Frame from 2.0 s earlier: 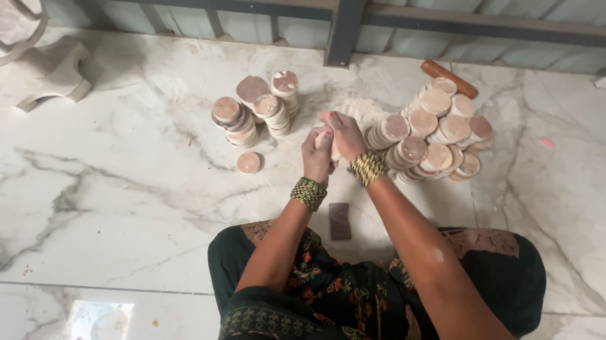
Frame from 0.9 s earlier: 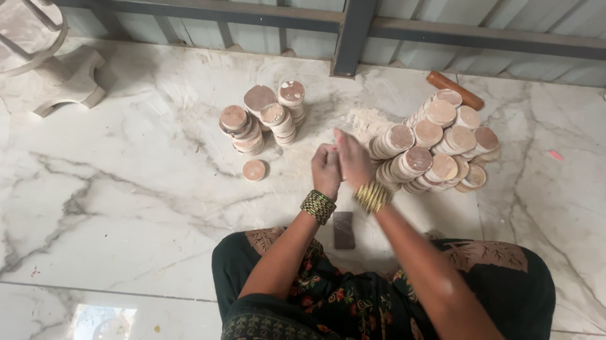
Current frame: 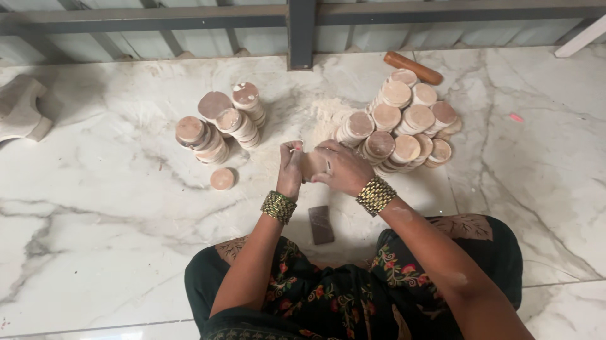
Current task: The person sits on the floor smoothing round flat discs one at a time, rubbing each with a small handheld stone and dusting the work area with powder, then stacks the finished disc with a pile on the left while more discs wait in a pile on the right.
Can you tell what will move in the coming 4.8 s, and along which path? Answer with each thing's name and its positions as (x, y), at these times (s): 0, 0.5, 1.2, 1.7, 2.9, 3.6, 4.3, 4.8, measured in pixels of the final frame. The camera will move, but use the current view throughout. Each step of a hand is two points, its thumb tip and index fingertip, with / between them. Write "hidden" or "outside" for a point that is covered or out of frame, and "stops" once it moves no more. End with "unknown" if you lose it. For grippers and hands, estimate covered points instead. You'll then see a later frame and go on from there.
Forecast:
pale round disc: (312, 165) (427, 143) (442, 153) hidden (442, 148) stops
peach round disc: (223, 178) (223, 178) (223, 178) (217, 178) (312, 139) (325, 151) hidden hidden
left hand: (299, 149)/(300, 147) (250, 140)/(250, 141) (224, 158)/(205, 158) (232, 172)/(216, 166) (319, 136)/(320, 134) (333, 153)/(330, 150) (316, 150)/(315, 149) (315, 153)/(317, 152)
right hand: (314, 183)/(318, 151) (414, 156)/(434, 131) (428, 157)/(436, 141) (418, 154)/(430, 141) (321, 142)/(316, 124) (329, 133)/(311, 134) (324, 143)/(313, 133) (316, 151)/(312, 136)

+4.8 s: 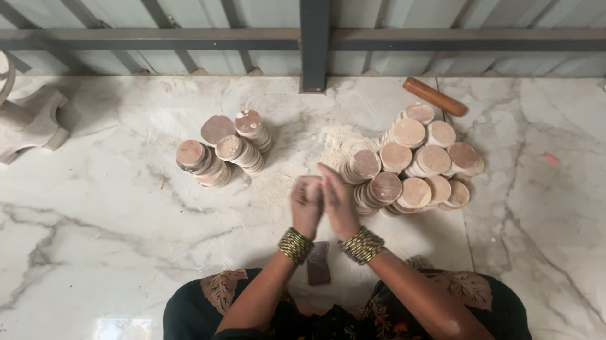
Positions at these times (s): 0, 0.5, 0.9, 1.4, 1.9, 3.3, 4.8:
peach round disc: hidden hidden hidden (299, 201) (326, 196) (308, 173) (308, 173)
powder-crusted round disc: (228, 147) (228, 147) (228, 147) (228, 147) (228, 147) (226, 148) (309, 200)
left hand: (319, 183)/(321, 182) (324, 190)/(324, 186) (321, 199)/(321, 195) (298, 190)/(303, 184) (320, 191)/(316, 184) (239, 144)/(208, 138) (311, 187)/(313, 189)
right hand: (317, 184)/(316, 165) (322, 175)/(315, 165) (316, 179)/(309, 174) (302, 214)/(295, 196) (314, 250)/(320, 242) (306, 242)/(315, 236) (314, 186)/(308, 178)

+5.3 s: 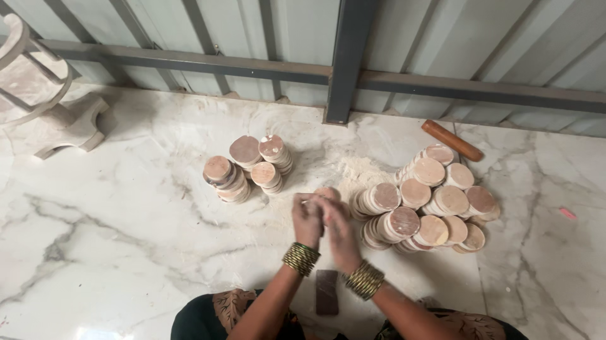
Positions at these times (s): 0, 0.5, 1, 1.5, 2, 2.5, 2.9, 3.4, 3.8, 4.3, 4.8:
peach round disc: (328, 195) (328, 195) (328, 195) (328, 195) (328, 195) (328, 195) (328, 195) (328, 194) (308, 194) (298, 214) (302, 226)
powder-crusted round disc: (318, 212) (327, 217) (337, 223) (342, 223) (318, 213) (339, 214) stops
small gray sanding piece: hidden hidden hidden hidden (392, 183) (424, 180) (419, 180) (405, 184) (404, 183) (339, 205) hidden
left hand: (320, 200)/(318, 199) (324, 204)/(323, 206) (334, 207)/(334, 207) (337, 209)/(338, 211) (311, 206)/(309, 201) (333, 215)/(323, 213) (326, 209)/(322, 221) (315, 205)/(329, 180) (310, 198)/(294, 177) (303, 206)/(294, 200) (309, 210)/(313, 207)
right hand: (328, 212)/(319, 195) (336, 204)/(322, 192) (344, 198)/(329, 188) (347, 198)/(332, 189) (409, 178)/(391, 164) (450, 171)/(423, 151) (445, 171)/(420, 152) (426, 174)/(402, 159) (426, 172)/(400, 159) (350, 194)/(333, 191) (303, 195)/(295, 193)

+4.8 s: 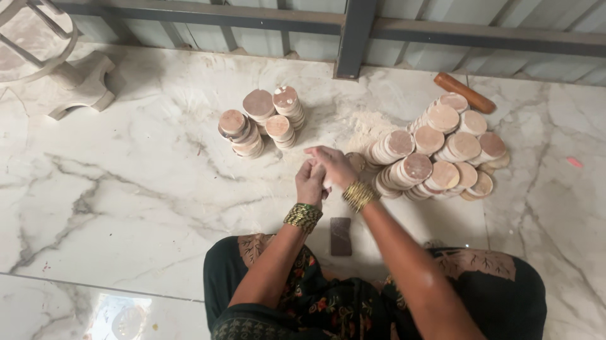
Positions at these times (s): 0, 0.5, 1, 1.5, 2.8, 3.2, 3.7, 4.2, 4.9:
peach round disc: (319, 173) (323, 170) (331, 174) (329, 169) (353, 190) (359, 183) stops
tan round disc: (277, 126) (277, 126) (277, 126) (277, 126) (277, 126) (277, 126) (277, 127) (271, 128) (307, 167)
left hand: (321, 166)/(324, 163) (322, 162)/(325, 161) (331, 163)/(334, 164) (332, 162)/(336, 161) (348, 188)/(345, 184) (351, 188)/(349, 179) (292, 141)/(274, 126) (280, 138)/(258, 127) (307, 171)/(300, 157)
right hand: (315, 149)/(307, 148) (323, 144)/(315, 142) (329, 145)/(319, 150) (330, 139)/(319, 142) (394, 163)/(381, 157) (375, 171)/(361, 165) (355, 181)/(345, 175) (353, 182)/(345, 176) (351, 189)/(344, 183)

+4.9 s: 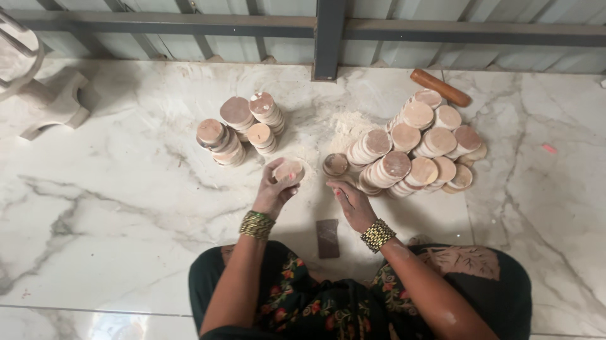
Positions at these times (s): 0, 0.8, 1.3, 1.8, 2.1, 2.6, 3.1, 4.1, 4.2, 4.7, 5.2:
tan round disc: (289, 172) (299, 176) (295, 180) (302, 181) (312, 182) (327, 185) (341, 187) (348, 184) stops
brown disc with white spots: (261, 103) (261, 103) (261, 103) (261, 103) (261, 103) (261, 103) (261, 103) (261, 103) (261, 103) (264, 102) (281, 130)
small gray sanding piece: hidden hidden hidden hidden hidden hidden (367, 165) (320, 167) hidden hidden hidden
left hand: (292, 175)/(284, 162) (305, 163)/(308, 162) (298, 163)/(305, 161) (311, 165)/(316, 162) (291, 165)/(295, 163) (288, 163)/(293, 166) (348, 188)/(342, 174) (251, 170)/(257, 168) (247, 171)/(256, 168) (249, 175)/(262, 172) (255, 173)/(268, 170)
right hand: (336, 190)/(329, 184) (295, 143)/(287, 140) (289, 155)/(289, 155) (303, 140)/(289, 146) (288, 185)/(285, 163) (282, 168)/(285, 157) (373, 154)/(362, 156) (305, 159)/(305, 150) (293, 156)/(298, 143) (263, 117)/(267, 99) (280, 138)/(281, 115)

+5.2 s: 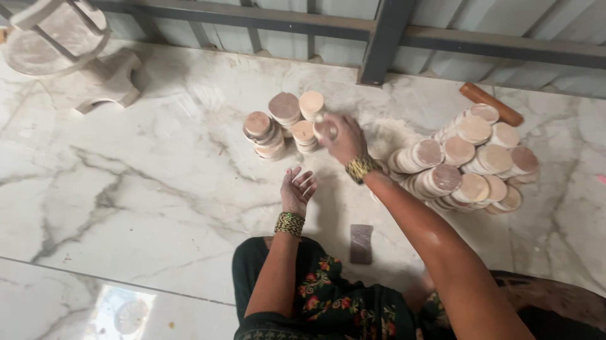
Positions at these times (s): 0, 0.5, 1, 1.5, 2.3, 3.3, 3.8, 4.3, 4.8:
brown disc with white spots: (327, 130) (343, 199) (342, 201) (341, 204) (355, 199) hidden hidden hidden hidden
cream round disc: (312, 101) (312, 101) (312, 101) (312, 101) (312, 101) (312, 101) (307, 103) (349, 168) (376, 182)
small gray sanding piece: hidden hidden hidden hidden hidden (385, 192) (371, 200) (382, 183) hidden
left hand: (288, 169)/(300, 168) (337, 186)/(345, 185) (331, 193)/(339, 189) (336, 192)/(342, 190) (350, 182)/(350, 184) (319, 138)/(304, 117) (308, 114)/(294, 85) (355, 169)/(337, 157) (367, 168)/(368, 170)
right hand: (320, 138)/(325, 115) (343, 207)/(341, 187) (323, 191)/(323, 188) (335, 180)/(333, 170) (379, 189)/(362, 183) (395, 179)/(376, 179) (378, 190)/(362, 189) (391, 172)/(378, 163) (393, 178)/(384, 160)

